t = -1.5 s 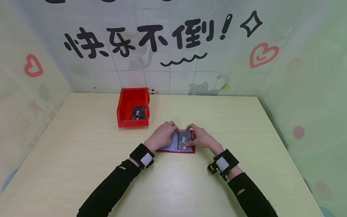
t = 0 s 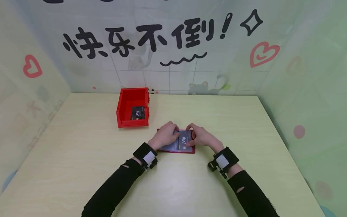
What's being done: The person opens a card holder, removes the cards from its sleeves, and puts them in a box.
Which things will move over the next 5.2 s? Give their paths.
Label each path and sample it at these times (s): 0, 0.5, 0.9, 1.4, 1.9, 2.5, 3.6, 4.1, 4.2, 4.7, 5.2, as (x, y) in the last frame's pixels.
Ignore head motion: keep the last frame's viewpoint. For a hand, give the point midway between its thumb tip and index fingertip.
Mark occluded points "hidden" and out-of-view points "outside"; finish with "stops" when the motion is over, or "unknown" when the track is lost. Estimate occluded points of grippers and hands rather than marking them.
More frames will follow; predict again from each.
black VIP card: (185, 140) (185, 140) (185, 140) (185, 140) (184, 140) (177, 138) (179, 139) (170, 138) (168, 137) (154, 126) (132, 111)
left hand: (177, 132) (177, 132) (176, 132) (176, 131) (176, 132) (171, 130) (174, 136) (166, 133) (165, 133) (154, 122) (129, 104)

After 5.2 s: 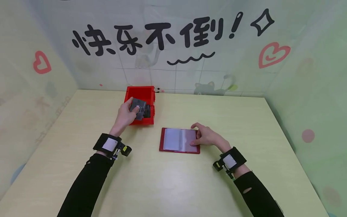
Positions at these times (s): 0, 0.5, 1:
left hand: (135, 103) (138, 103) (142, 109)

